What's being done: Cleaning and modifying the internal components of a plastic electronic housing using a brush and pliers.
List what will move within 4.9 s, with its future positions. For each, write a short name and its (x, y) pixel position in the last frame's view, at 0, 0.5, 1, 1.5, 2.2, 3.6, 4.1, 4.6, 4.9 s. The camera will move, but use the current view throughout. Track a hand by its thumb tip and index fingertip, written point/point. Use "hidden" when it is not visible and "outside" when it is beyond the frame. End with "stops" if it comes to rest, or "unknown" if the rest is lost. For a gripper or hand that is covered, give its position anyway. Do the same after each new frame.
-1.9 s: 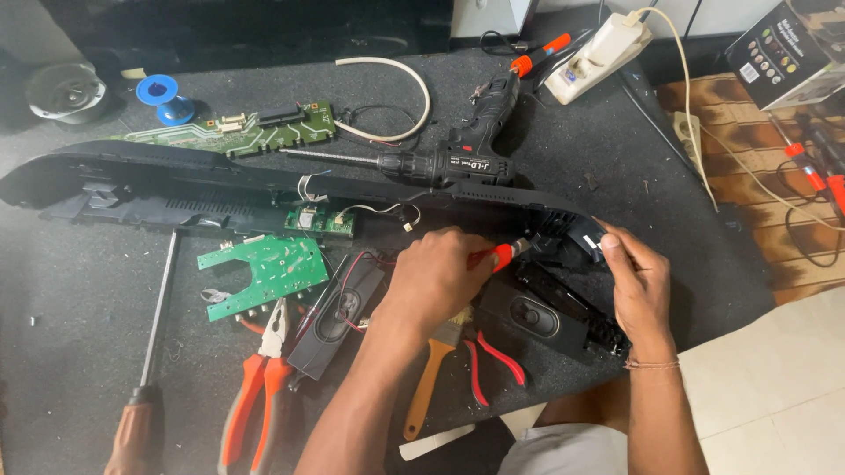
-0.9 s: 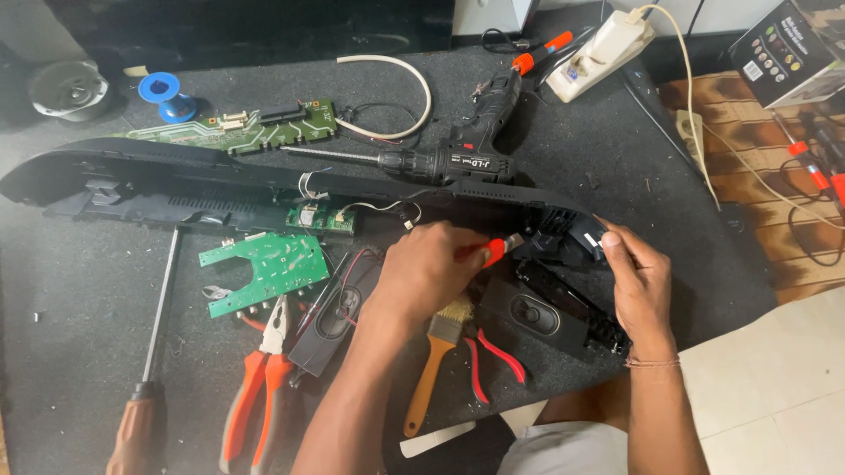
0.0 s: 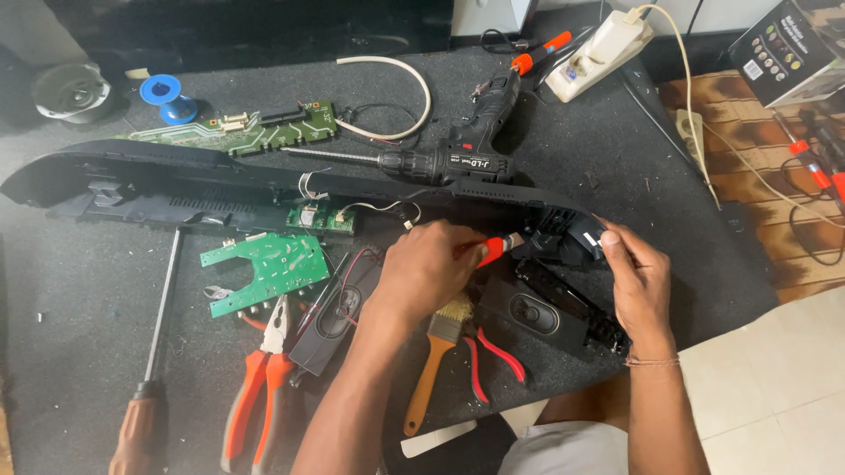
red utility knife: (487, 251) (489, 252) (490, 256) (489, 256) (487, 252) (491, 251) (483, 248) (478, 242) (474, 238)
left hand: (484, 253)/(485, 247) (483, 252)/(487, 247) (483, 254)/(486, 249) (482, 253)/(487, 246) (480, 250)/(484, 246) (483, 246)/(485, 244) (477, 244)/(479, 242) (472, 243)/(472, 240) (470, 241)/(469, 239)

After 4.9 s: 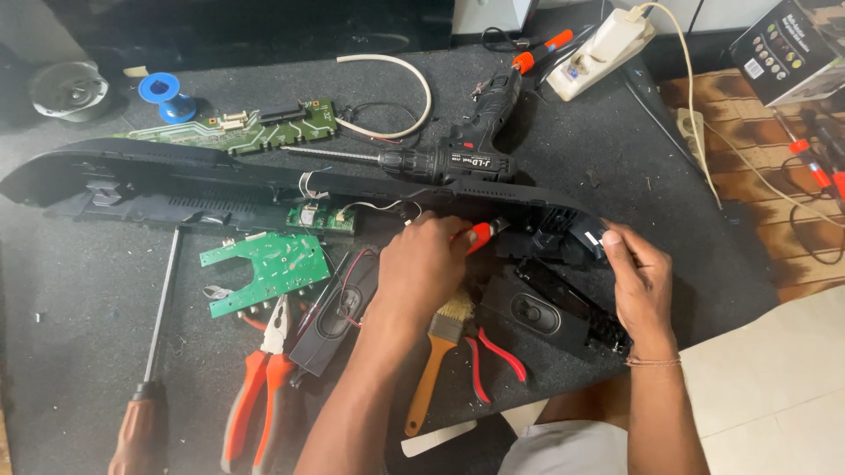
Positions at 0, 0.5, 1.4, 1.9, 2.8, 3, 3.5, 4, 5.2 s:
right hand: (610, 233)/(595, 226) (610, 236)/(595, 229) (610, 236)/(595, 228) (610, 236)/(596, 227) (609, 236)/(595, 227) (611, 236)/(596, 226) (610, 236)/(595, 227) (609, 235)/(594, 227) (612, 238)/(614, 215)

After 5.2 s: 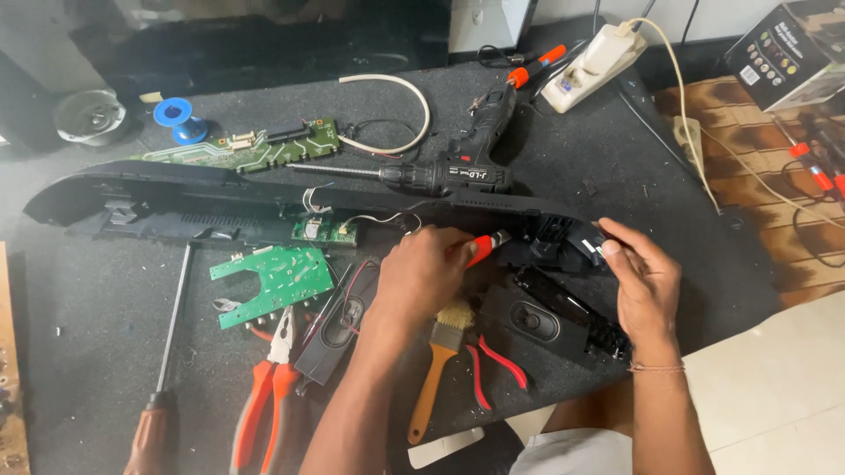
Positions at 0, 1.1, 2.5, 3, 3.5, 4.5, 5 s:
red utility knife: (478, 249) (465, 243) (381, 375) stops
orange-handled paintbrush: (437, 365) (437, 365) (441, 361) (472, 259) (496, 256) (521, 276) (526, 274)
long black plastic housing: (321, 208) (331, 210) (331, 210) (333, 209) (335, 206) (338, 213) (338, 212)
left hand: (470, 249)/(471, 247) (458, 242)/(461, 240) (448, 381)/(434, 362) (477, 271)/(466, 271) (503, 269)/(492, 269) (522, 293)/(513, 306) (527, 298)/(515, 286)
right hand: (609, 245)/(609, 223) (663, 434)/(631, 446) (708, 318)/(675, 317) (593, 238)/(579, 226) stops

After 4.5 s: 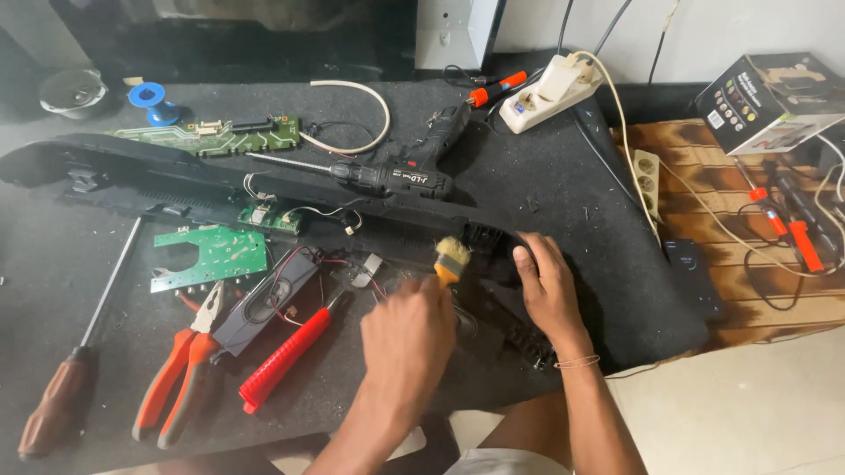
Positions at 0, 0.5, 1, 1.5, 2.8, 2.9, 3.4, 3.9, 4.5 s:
orange-handled paintbrush: (444, 277) (448, 276) (457, 285) (461, 269) (452, 262) (444, 259) (439, 250) (445, 247) (433, 259)
left hand: (439, 292)/(432, 305) (443, 296)/(437, 286) (446, 309)/(445, 294) (432, 303)/(457, 263) (451, 285)/(448, 264) (441, 279)/(437, 261) (436, 257)/(441, 253) (438, 256)/(443, 249) (422, 263)/(420, 276)

